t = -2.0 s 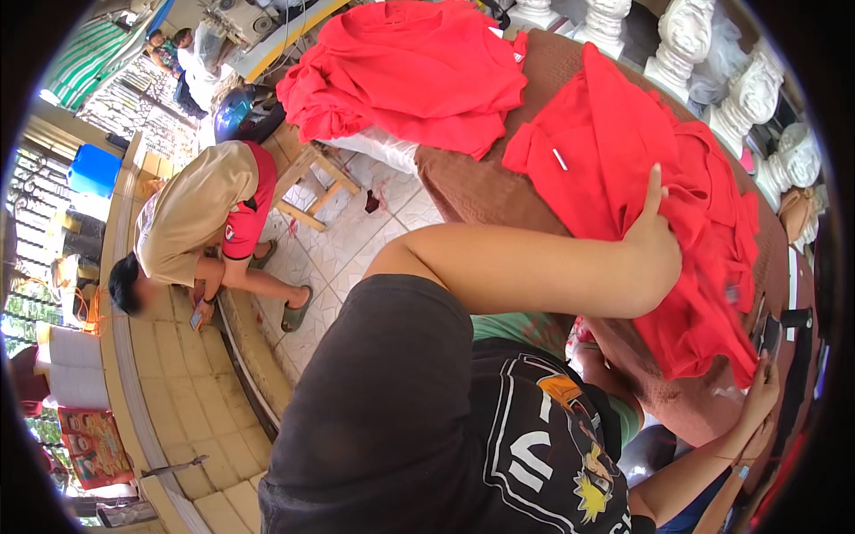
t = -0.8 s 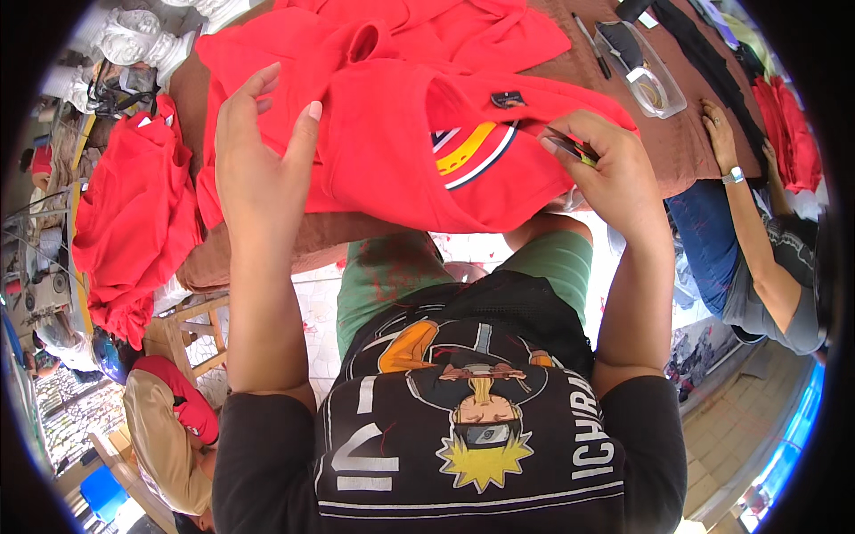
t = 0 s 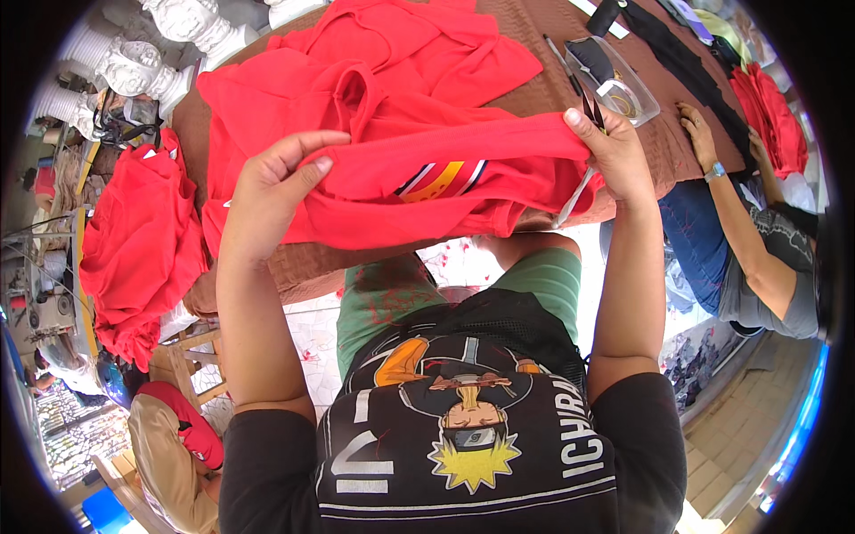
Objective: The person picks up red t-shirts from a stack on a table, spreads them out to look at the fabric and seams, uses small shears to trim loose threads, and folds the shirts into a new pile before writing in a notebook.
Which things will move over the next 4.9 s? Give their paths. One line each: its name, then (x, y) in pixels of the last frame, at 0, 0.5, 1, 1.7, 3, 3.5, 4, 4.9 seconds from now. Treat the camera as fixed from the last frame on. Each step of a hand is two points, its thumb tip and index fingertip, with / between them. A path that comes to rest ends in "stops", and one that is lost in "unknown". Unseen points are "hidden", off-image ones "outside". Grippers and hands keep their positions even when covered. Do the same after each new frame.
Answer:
red t-shirt: (414, 167) (409, 175) (398, 151) (385, 144) (397, 156) (338, 81) (166, 18) outside
small thread snips with ribbon: (596, 116) (605, 116) (686, 116) (601, 168) (618, 156) (655, 99) hidden hidden
left hand: (326, 159)/(342, 139) (342, 173)/(360, 154) (462, 374)/(494, 332) (393, 216)/(402, 193) (243, 152)/(263, 133) unknown
right hand: (567, 114)/(560, 124) (578, 108)/(572, 124) (669, 94)/(661, 103) (572, 170)/(560, 165) (592, 148)/(589, 165) (663, 52)/(609, 34) unknown

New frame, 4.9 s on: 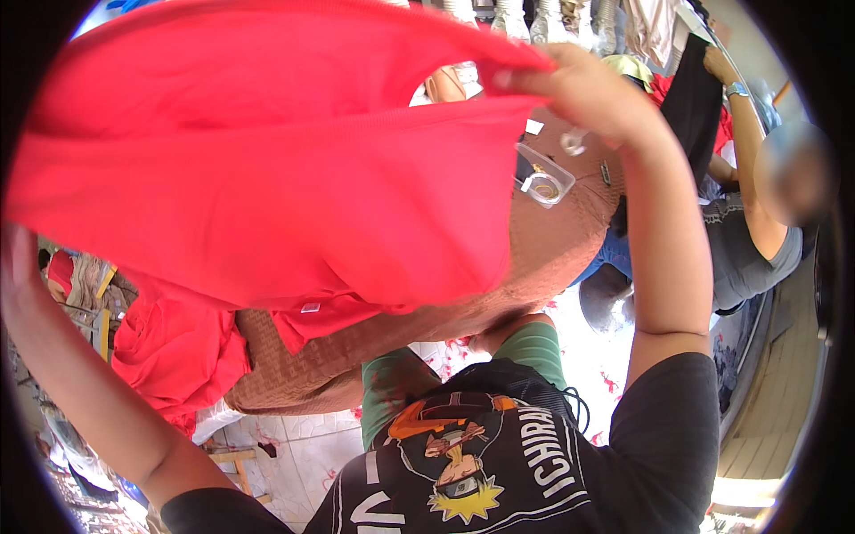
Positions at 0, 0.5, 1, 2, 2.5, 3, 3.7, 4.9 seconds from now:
red t-shirt: (307, 174) (329, 202) (341, 273) (371, 216) (341, 190) (368, 240) (180, 345) (180, 345)
red t-shirt: (375, 186) (375, 186) (375, 186) (375, 186) (375, 186) (375, 186) (375, 186) (379, 226)
small thread snips with ribbon: hidden hidden hidden (506, 162) (507, 129) (425, 190) (301, 300) (454, 254)
right hand: (509, 82)/(500, 78) outside (732, 205)/(728, 209) (487, 161)/(492, 157) (485, 123)/(497, 136) (490, 51)/(493, 61) (298, 308)/(287, 302) (440, 254)/(436, 252)

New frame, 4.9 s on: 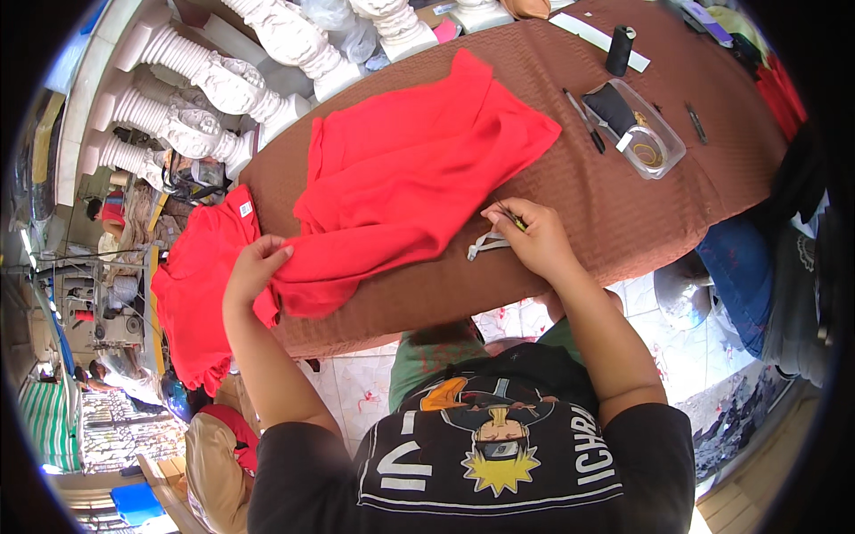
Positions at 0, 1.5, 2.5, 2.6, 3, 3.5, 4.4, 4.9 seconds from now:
red t-shirt: (407, 187) (382, 212) (402, 210) (403, 209) (403, 203) (390, 203) (391, 202) (390, 210)
small thread snips with ribbon: (514, 219) (548, 206) (547, 210) (549, 212) (529, 301) (504, 245) (500, 227) (517, 244)
left hand: (287, 251)/(290, 249) (454, 255)/(460, 206) (460, 261)/(458, 221) (462, 260)/(461, 221) (442, 244)/(436, 207) (437, 243)/(433, 207) (459, 248)/(459, 230) (459, 245)/(467, 238)
right hand: (496, 217)/(492, 212) (507, 200)/(504, 200) (510, 205)/(515, 214) (509, 203)/(515, 196) (472, 261)/(477, 249) (459, 242)/(461, 229) (466, 234)/(473, 226) (503, 259)/(510, 234)

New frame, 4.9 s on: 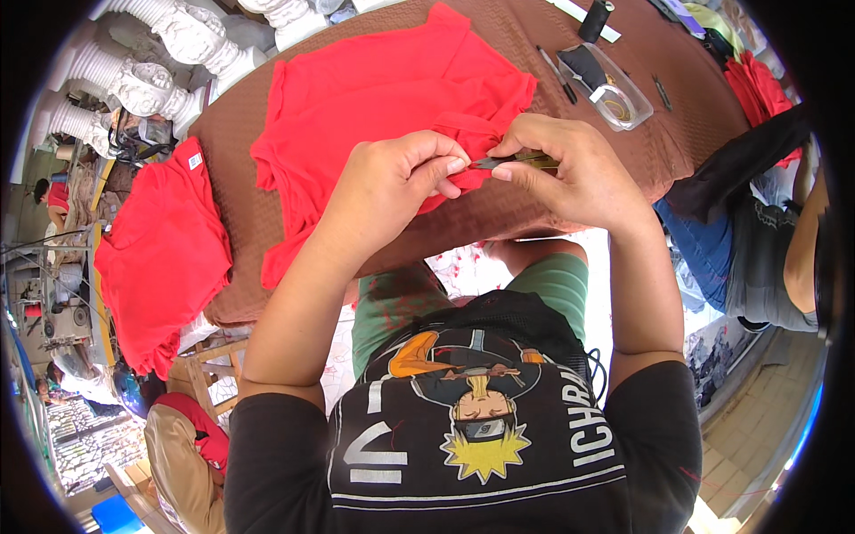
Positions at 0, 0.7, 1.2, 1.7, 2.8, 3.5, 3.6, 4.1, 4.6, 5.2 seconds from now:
red t-shirt: (381, 120) (388, 123) (406, 172) (406, 172) (449, 133) (426, 132) (424, 131) (422, 144) stops
small thread snips with ribbon: (514, 160) (515, 177) (596, 177) (535, 231) (524, 155) stops
left hand: (451, 163)/(457, 158) (463, 174)/(468, 168) (317, 194)/(340, 219) (336, 233)/(333, 205) (446, 186)/(445, 187) (485, 267)/(498, 228) (532, 293)/(547, 250) unknown
right hand: (501, 174)/(507, 151) (502, 191)/(506, 171) (552, 200)/(553, 164) (518, 241)/(530, 233) (513, 154)/(525, 149) stops

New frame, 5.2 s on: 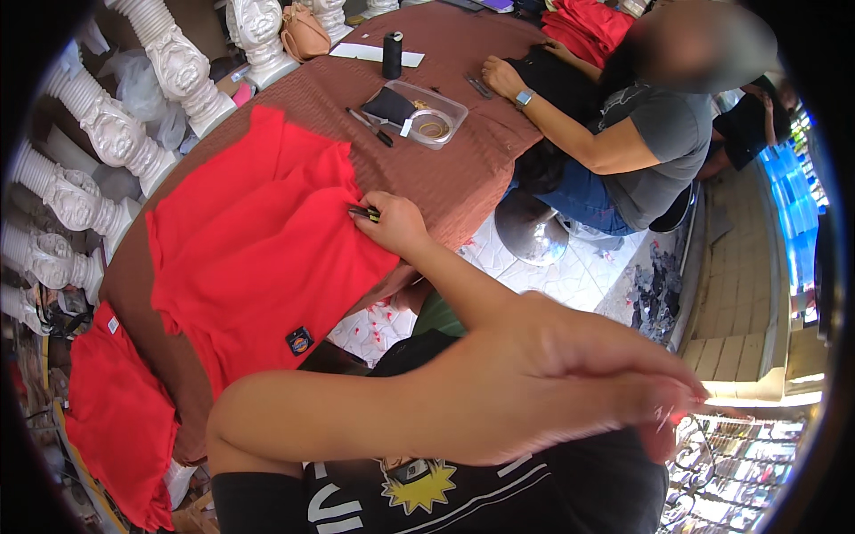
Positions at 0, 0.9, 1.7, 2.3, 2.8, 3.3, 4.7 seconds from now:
red t-shirt: (267, 254) (268, 249) (263, 256) (241, 284) (177, 326) (247, 238) (254, 245)
small thread snips with ribbon: (365, 214) (365, 213) (322, 318) (361, 200) (370, 197) (376, 194) (358, 224)
left hand: (674, 401)/(687, 399) (325, 351)/(296, 287) (293, 338)/(292, 312) (187, 320)/(171, 294) outside (275, 258)/(272, 235) (271, 274)/(249, 250)
right hand: (357, 219)/(365, 208) (357, 219)/(365, 208) (329, 326)/(312, 296) (318, 233)/(315, 199) (632, 492)/(581, 511) (376, 213)/(371, 197) (344, 233)/(337, 223)

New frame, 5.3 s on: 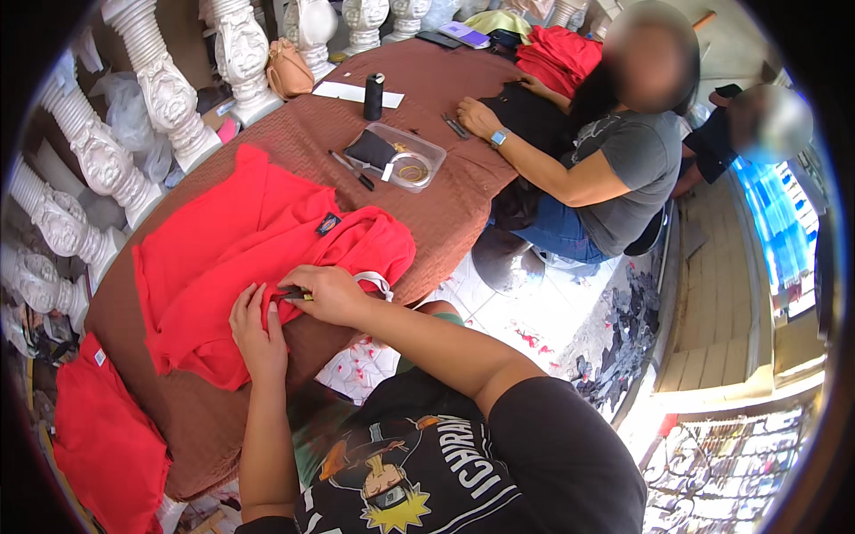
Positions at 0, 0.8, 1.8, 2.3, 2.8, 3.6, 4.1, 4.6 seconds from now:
red t-shirt: (267, 260) (251, 264) stops
small thread snips with ribbon: (295, 294) (304, 294) (300, 279) (317, 260) (320, 261) stops
left hand: (273, 304)/(262, 283) (237, 309)/(244, 300) (251, 320)/(248, 314) (263, 318)/(261, 310) (244, 323)/(246, 318) (241, 324)/(244, 317) unknown
right hand: (292, 303)/(286, 285) (295, 313)/(295, 292) (294, 294)/(289, 279) (306, 269)/(295, 257) (305, 269)/(298, 258) (305, 272)/(299, 261) (319, 274)/(311, 261) (322, 276)/(313, 264)

